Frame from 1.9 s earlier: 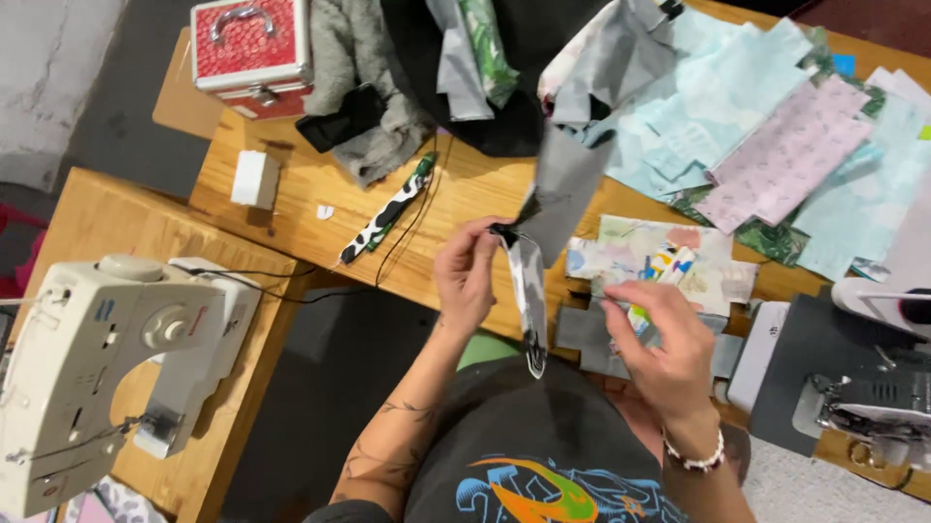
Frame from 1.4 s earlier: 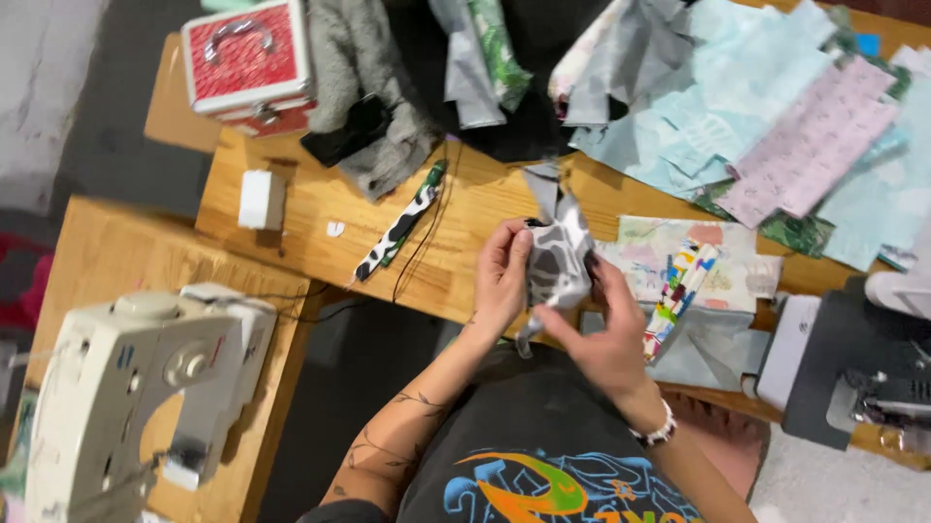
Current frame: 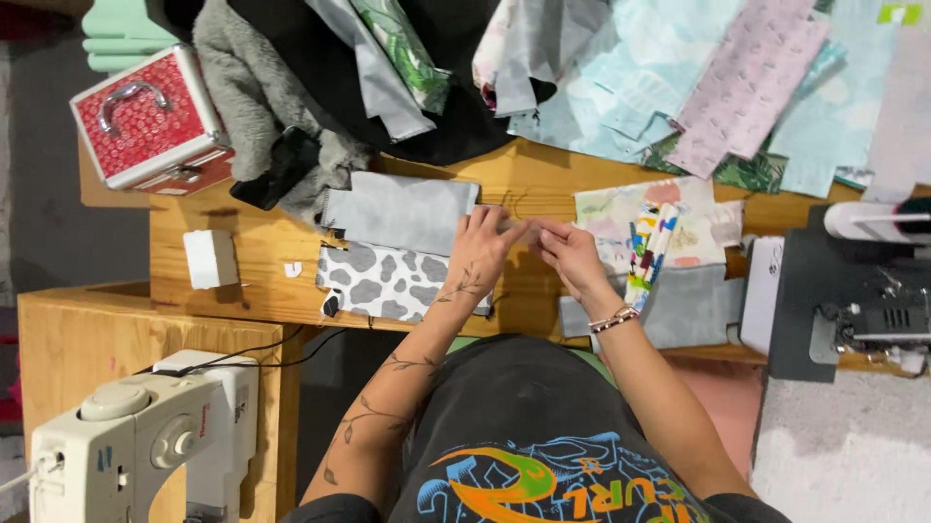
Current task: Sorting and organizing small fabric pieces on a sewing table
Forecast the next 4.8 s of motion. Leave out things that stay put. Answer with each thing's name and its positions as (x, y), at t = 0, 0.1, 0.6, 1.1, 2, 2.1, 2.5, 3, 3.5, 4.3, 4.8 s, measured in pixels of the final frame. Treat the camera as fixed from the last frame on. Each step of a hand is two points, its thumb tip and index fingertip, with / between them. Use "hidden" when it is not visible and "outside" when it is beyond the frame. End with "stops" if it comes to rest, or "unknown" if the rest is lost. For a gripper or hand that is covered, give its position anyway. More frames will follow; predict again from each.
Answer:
cow-print fabric pouch with gray lining: (400, 253) (400, 253) (400, 253) (400, 253) (400, 253) (400, 253) (400, 253) (403, 258) (361, 282) (340, 332) (344, 350)
small clear plastic pin box: (516, 228) (513, 225) (515, 194) (503, 170) (496, 156) stops
left hand: (507, 239)/(527, 226) (499, 232)/(523, 221) (519, 206)/(526, 173) (508, 180)/(512, 151) (470, 297)/(483, 277) (470, 310)/(485, 288) (456, 299)/(458, 295) (441, 331)/(460, 288) (380, 320)/(381, 312) (294, 383)/(339, 339) (338, 392)/(342, 360)
right hand: (541, 233)/(537, 216) (531, 231)/(529, 212) (532, 187)/(523, 182) (549, 167)/(556, 159) (551, 194)/(553, 192) (538, 225)/(542, 220) (531, 262)/(534, 256) (468, 298)/(476, 305) (425, 276)/(424, 288) (358, 395)/(381, 365) (344, 371)/(366, 344)

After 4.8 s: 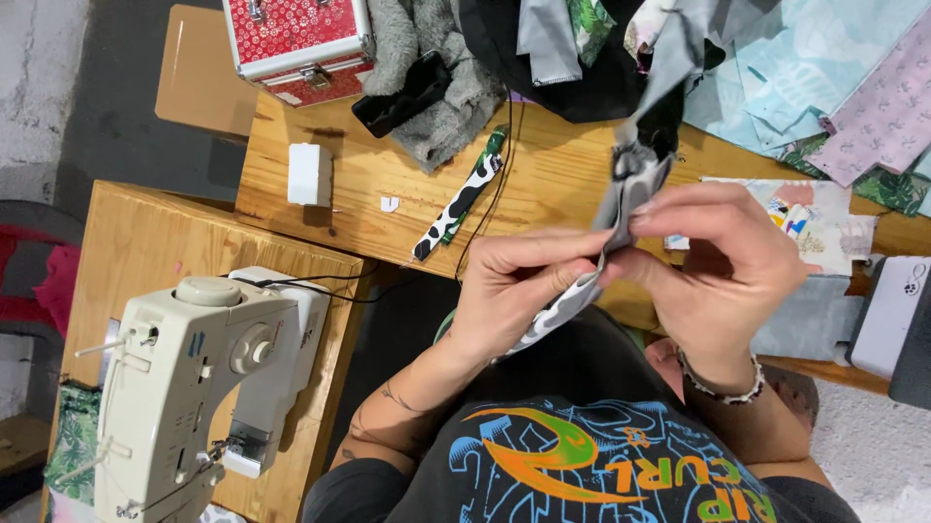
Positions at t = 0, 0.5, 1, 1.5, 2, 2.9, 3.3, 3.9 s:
cow-print fabric pouch with gray lining: (614, 225) (576, 222) (594, 252) (594, 260) (602, 273) (605, 297) (596, 316) (584, 328)
left hand: (593, 273)/(605, 237) (580, 262)/(578, 251) (531, 247)/(529, 233) (536, 253)/(535, 245) (545, 282)/(540, 249) (543, 303)/(504, 311) (531, 333)/(524, 323) (528, 349)/(511, 348)
right hand: (600, 252)/(643, 222) (634, 246)/(631, 234) (699, 242)/(694, 242) (664, 261)/(675, 246) (698, 268)/(693, 267) (722, 315)/(719, 316) (714, 364)/(688, 370) (689, 386)/(704, 371)

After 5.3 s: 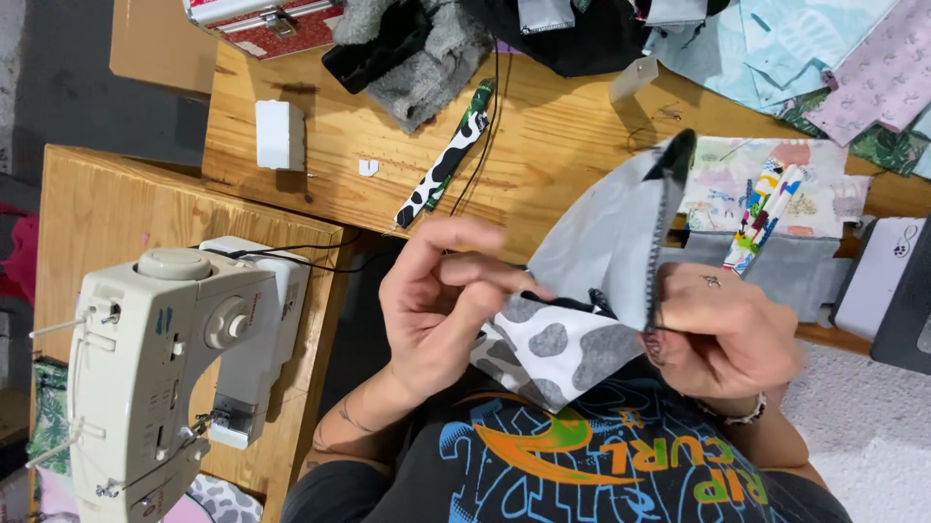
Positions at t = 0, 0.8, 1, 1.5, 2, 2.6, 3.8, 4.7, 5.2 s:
cow-print fabric pouch with gray lining: (589, 305) (585, 298) (587, 290) (580, 270) (581, 261) (582, 259) (573, 218) stops
left hand: (494, 299)/(495, 241) (572, 327)/(577, 279) (561, 307)/(569, 260) (551, 283)/(565, 258) (540, 250)/(543, 260) (595, 289)/(593, 247) (585, 236)/(581, 209) (591, 231)/(541, 183) (593, 233)/(552, 188)
right hand: (653, 323)/(657, 308) (629, 315)/(649, 309) (629, 300)/(653, 302) (632, 278)/(652, 275) (617, 273)/(637, 262) (625, 278)/(638, 261) (695, 204)/(691, 207) (624, 235)/(614, 227) (619, 224)/(613, 216)

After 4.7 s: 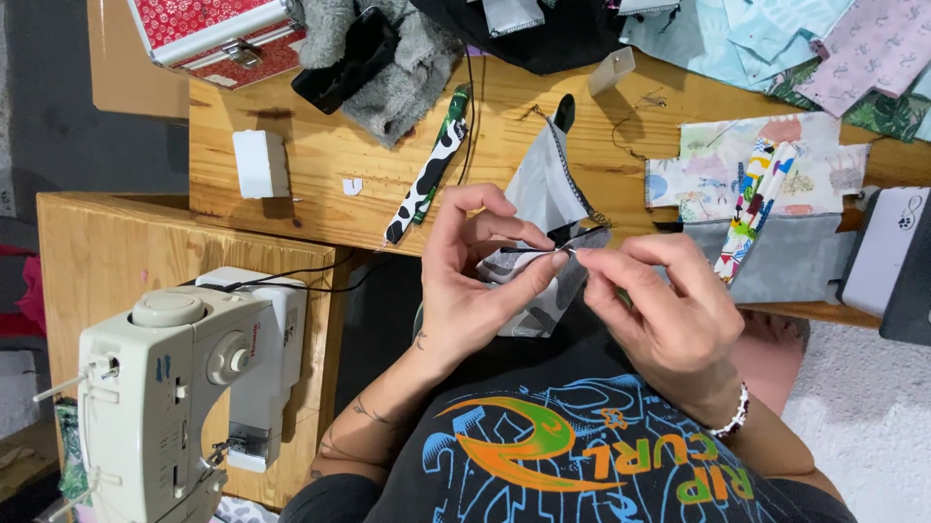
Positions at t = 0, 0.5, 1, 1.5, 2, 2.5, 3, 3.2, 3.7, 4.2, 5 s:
cow-print fabric pouch with gray lining: (535, 247) (539, 246) (551, 255) (555, 266) (565, 269) (559, 257) (539, 168) (525, 168) (482, 185) (540, 276) (530, 207)
left hand: (563, 262)/(506, 218) (565, 262)/(520, 219) (548, 257)/(536, 201) (573, 273)/(583, 238) (580, 276)/(597, 236) (528, 261)/(521, 259) (509, 130)/(503, 88) (387, 161)/(447, 113) (452, 232)/(444, 201) (483, 269)/(517, 245) (502, 209)/(502, 174)
right hand: (600, 259)/(588, 252) (593, 248)/(586, 240) (602, 246)/(593, 250) (593, 282)/(602, 244) (613, 303)/(619, 218) (611, 252)/(617, 254) (612, 110)/(608, 110) (624, 90)/(608, 89) (533, 145)/(563, 89) (531, 237)/(541, 222) (494, 202)/(501, 181)

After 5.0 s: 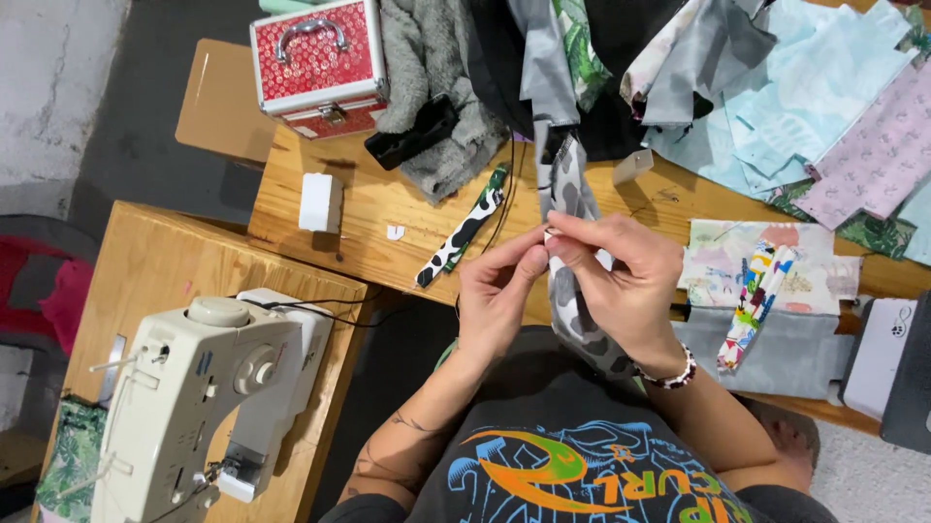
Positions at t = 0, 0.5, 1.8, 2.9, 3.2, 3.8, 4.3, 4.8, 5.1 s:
cow-print fabric pouch with gray lining: (570, 247) (590, 247) (588, 255) (580, 255) (584, 264) (616, 254) (619, 244) (600, 259) (601, 256)
left hand: (546, 248)/(548, 222) (558, 248)/(572, 225) (574, 242)/(571, 237) (575, 229)/(580, 220) (597, 224)/(605, 206) (594, 237)/(628, 208) (576, 219)/(580, 210) (558, 217)/(574, 222) (552, 227)/(566, 241)
right hand: (545, 237)/(553, 221) (599, 233)/(613, 213) (648, 236)/(642, 236) (643, 237)/(643, 228) (608, 215)/(625, 204) (655, 217)/(679, 164) (648, 211)/(663, 205) (642, 211)/(654, 203) (624, 222)/(629, 217)

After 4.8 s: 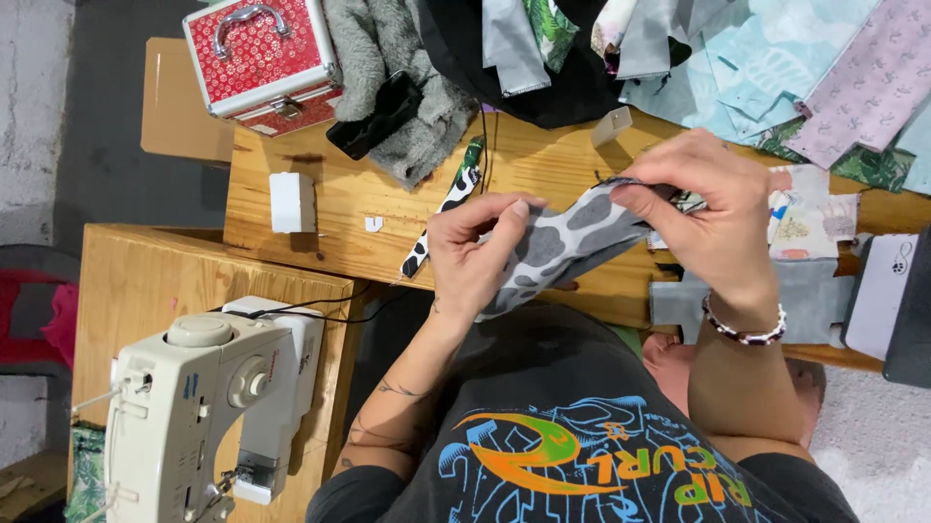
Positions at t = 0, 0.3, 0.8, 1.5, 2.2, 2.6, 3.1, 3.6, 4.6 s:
cow-print fabric pouch with gray lining: (570, 244) (569, 242) (557, 274) (550, 255) (546, 257) (539, 265) (522, 265) (525, 268) (512, 247)
left hand: (520, 204)/(539, 206) (513, 217)/(532, 229) (471, 200)/(547, 198) (533, 227)/(563, 205) (513, 233)/(513, 235) (498, 236)/(500, 235) (490, 247)/(481, 221) (474, 249)/(466, 250) (470, 211)/(471, 200)
right hand: (611, 187)/(623, 177) (591, 202)/(596, 196) (601, 212)/(600, 207) (564, 228)/(594, 193) (606, 225)/(607, 224) (611, 233)/(617, 232) (572, 232)/(585, 225) (581, 236)/(585, 227) (586, 225)/(592, 215)

